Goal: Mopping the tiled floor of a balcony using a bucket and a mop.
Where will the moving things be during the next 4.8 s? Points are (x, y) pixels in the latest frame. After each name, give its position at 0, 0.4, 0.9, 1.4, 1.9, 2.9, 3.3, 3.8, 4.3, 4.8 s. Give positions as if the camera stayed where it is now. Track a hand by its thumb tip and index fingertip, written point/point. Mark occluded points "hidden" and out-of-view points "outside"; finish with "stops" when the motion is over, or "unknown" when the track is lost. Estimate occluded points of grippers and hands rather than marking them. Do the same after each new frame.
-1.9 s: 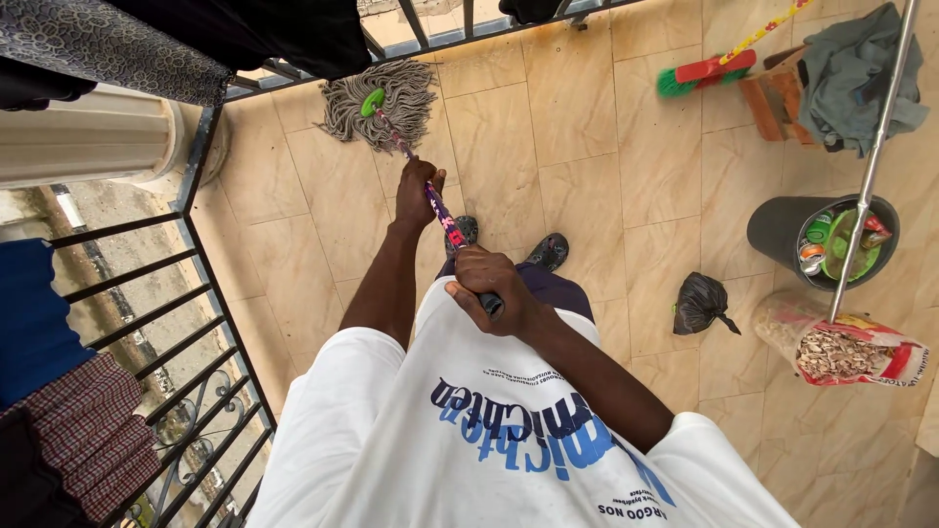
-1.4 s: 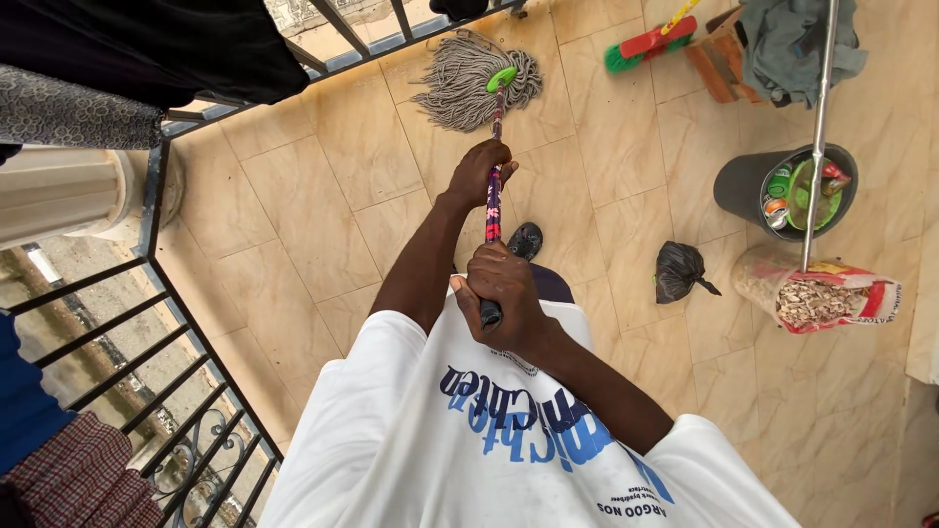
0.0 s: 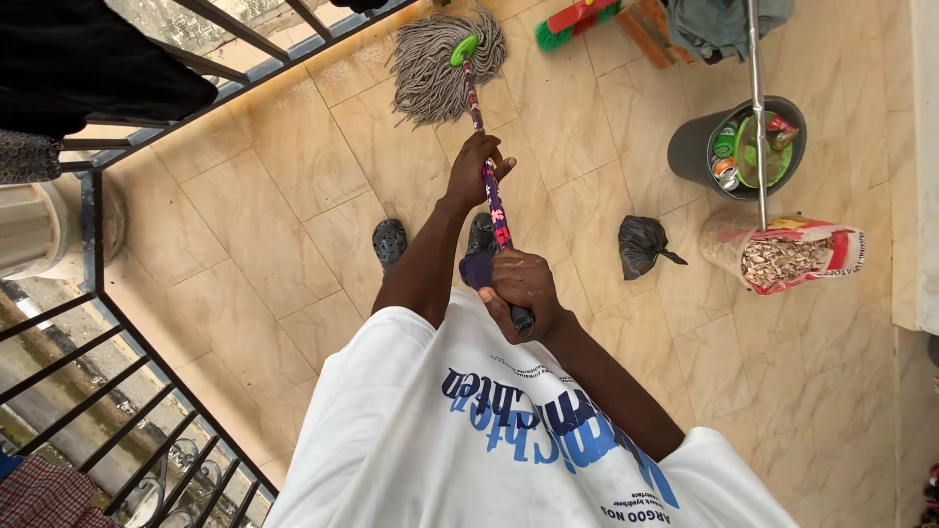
grey string mop with floral handle: (478, 126) (559, 203) (531, 141) (582, 229) (422, 204) (295, 234) (297, 283) (302, 287) (410, 267) (356, 301)
left hand: (515, 157)/(496, 160) (585, 220)/(555, 233) (545, 169)/(529, 148) (609, 258)/(584, 248) (468, 201)/(451, 220) (364, 222)/(354, 239) (368, 244)/(361, 271) (355, 257)/(355, 277) (458, 238)/(453, 262) (415, 272)/(410, 293)
right hand: (486, 287)/(511, 304) (611, 311)/(631, 335) (578, 272)/(588, 290) (622, 322)/(637, 345) (468, 345)/(496, 350) (288, 408)/(331, 397) (329, 402)/(364, 405) (361, 435)/(394, 417) (447, 414)/(477, 417) (395, 452)/(433, 443)

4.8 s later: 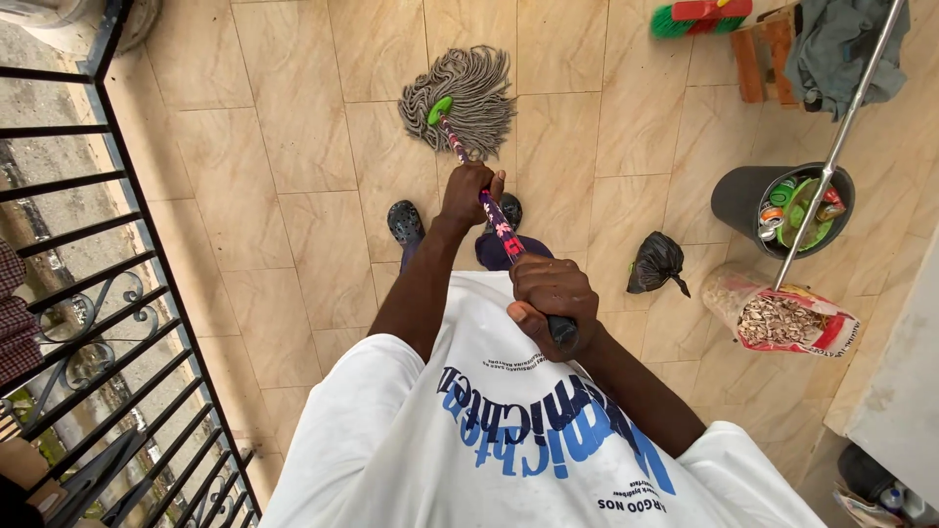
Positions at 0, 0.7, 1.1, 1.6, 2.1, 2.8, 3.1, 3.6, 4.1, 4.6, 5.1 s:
grey string mop with floral handle: (465, 160) (331, 176) (302, 135) (334, 199) (521, 223) (433, 236) (376, 220) (351, 278) (333, 240) (343, 299) (379, 277)
left hand: (503, 173)/(486, 194) (404, 187)/(382, 207) (369, 145)/(354, 162) (413, 202)/(392, 216) (548, 216)/(533, 225) (458, 226)/(443, 243) (419, 220)/(401, 220) (391, 249)/(388, 266) (395, 234)/(373, 242) (393, 277)/(380, 292) (425, 257)/(404, 268)
right hand: (505, 305)/(540, 315) (321, 305)/(362, 322) (261, 298)/(307, 305) (357, 335)/(388, 351) (519, 378)/(543, 394) (463, 411)/(494, 406) (374, 390)/(406, 394) (324, 448)/(373, 442) (332, 391)/(360, 396) (310, 496)/(355, 486) (355, 443)/(383, 449)

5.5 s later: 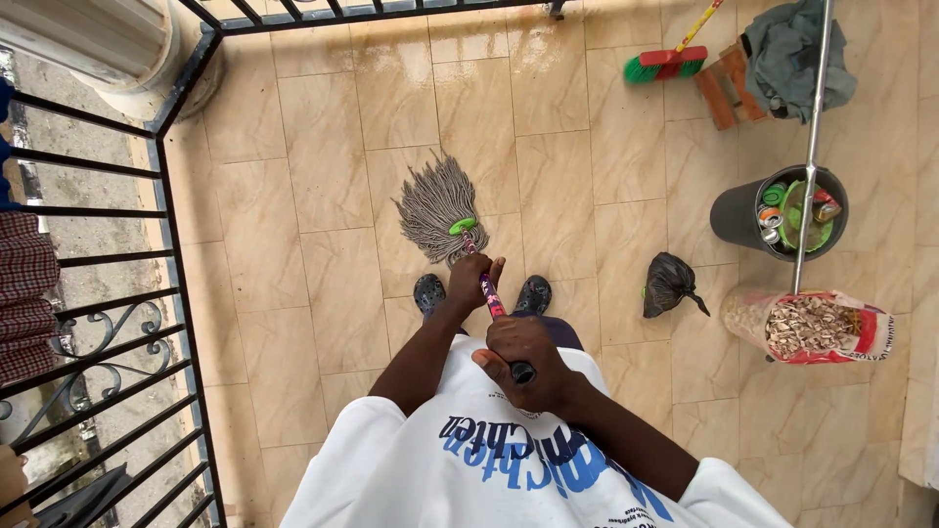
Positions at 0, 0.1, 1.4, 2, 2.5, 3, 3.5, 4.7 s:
grey string mop with floral handle: (472, 252) (492, 238) (583, 196) (570, 215) (608, 210) (623, 141) (685, 229) (666, 187)
left hand: (503, 260)/(485, 276) (514, 241)/(499, 257) (587, 208)/(568, 220) (566, 221)/(552, 237) (592, 222)/(588, 235) (612, 182)/(595, 160) (669, 261)/(644, 272) (649, 221)/(627, 234)
right hand: (473, 354)/(505, 363) (501, 340)/(529, 346) (622, 273)/(638, 297) (631, 323)/(649, 332) (623, 334)/(648, 349) (646, 244)/(661, 261) (772, 316)/(786, 339) (738, 256)/(758, 277)

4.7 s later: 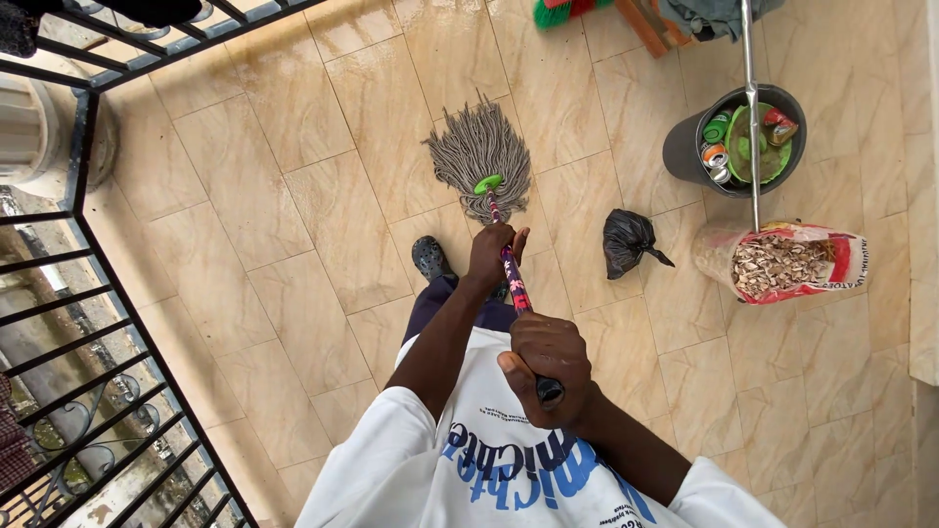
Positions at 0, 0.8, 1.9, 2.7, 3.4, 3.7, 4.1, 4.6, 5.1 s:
grey string mop with floral handle: (497, 221) (346, 44) (232, 3) outside (219, 0) outside (252, 3) (215, 82) (350, 87)
left hand: (528, 231)/(508, 249) (412, 91)/(397, 108) (310, 48)/(308, 68) (353, 1)/(350, 22) (290, 20)/(293, 41) (331, 8)/(334, 23) (317, 18)/(316, 39) (281, 91)/(281, 107) (405, 109)/(400, 121)
right hand: (505, 352)/(532, 372) (298, 151)/(324, 179) (230, 137)/(271, 148) outside/(268, 29) (156, 52)/(219, 65) (188, 55)/(241, 77) (188, 27)/(246, 55) (171, 132)/(221, 142) (264, 189)/(299, 205)

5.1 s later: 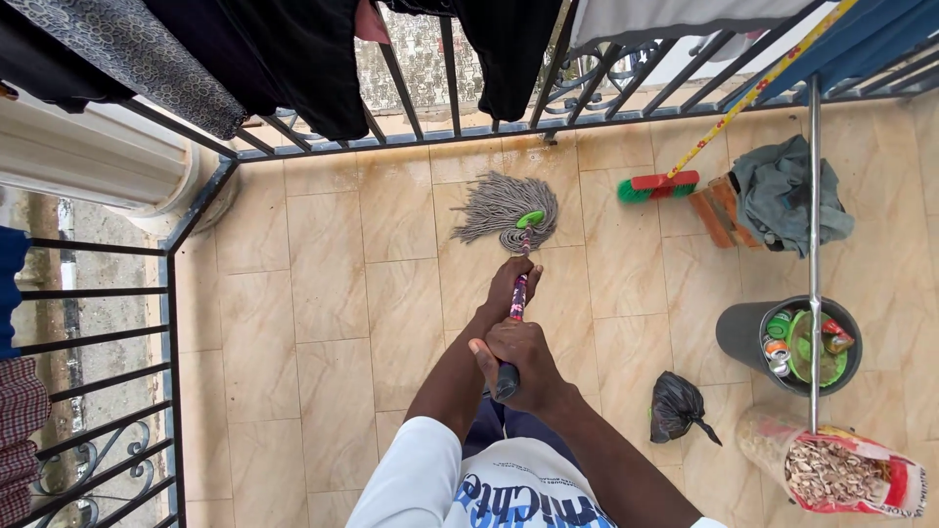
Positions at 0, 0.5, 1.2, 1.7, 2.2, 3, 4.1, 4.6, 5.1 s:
grey string mop with floral handle: (525, 255) (456, 285) (470, 325) (620, 349) (498, 384) (387, 474) (437, 490) (467, 493) (374, 501)
left hand: (540, 267)/(531, 274) (487, 291)/(476, 304) (491, 316)/(487, 330) (627, 351)/(609, 361) (530, 380)/(509, 391) (436, 441)/(423, 461) (477, 443)/(468, 466) (506, 454)/(489, 473) (416, 467)/(408, 476)
right hand: (473, 344)/(498, 364) (464, 393)/(489, 408) (494, 457)/(521, 463) (625, 468)/(645, 495) outside outside outside outside outside

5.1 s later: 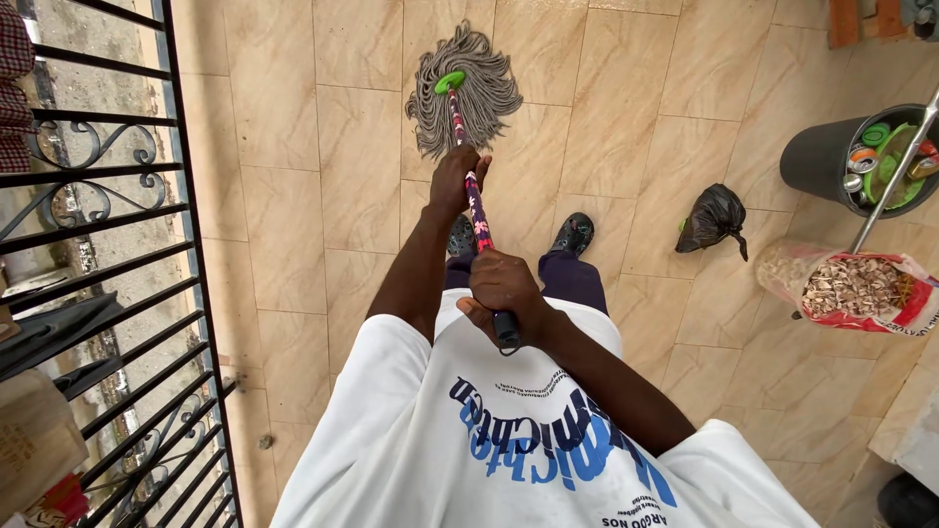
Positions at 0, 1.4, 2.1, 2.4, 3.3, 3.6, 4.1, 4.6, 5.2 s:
grey string mop with floral handle: (462, 141) (458, 242) (681, 167) (605, 183) (697, 119) (749, 183) (782, 160) (776, 113) (790, 190)
left hand: (490, 155)/(476, 169) (494, 227)/(483, 249) (668, 192)/(652, 196) (594, 205)/(569, 214) (671, 155)/(654, 138) (707, 215)/(683, 213) (718, 192)/(691, 195) (723, 166)/(697, 157) (717, 230)/(685, 222)
right hand: (459, 299)/(491, 307) (518, 344)/(549, 348) (678, 298)/(701, 319) (649, 313)/(670, 333) (729, 255)/(743, 274) (801, 326)/(824, 350) (874, 300)/(874, 327) (830, 239)/(819, 269) (889, 305)/(866, 335)

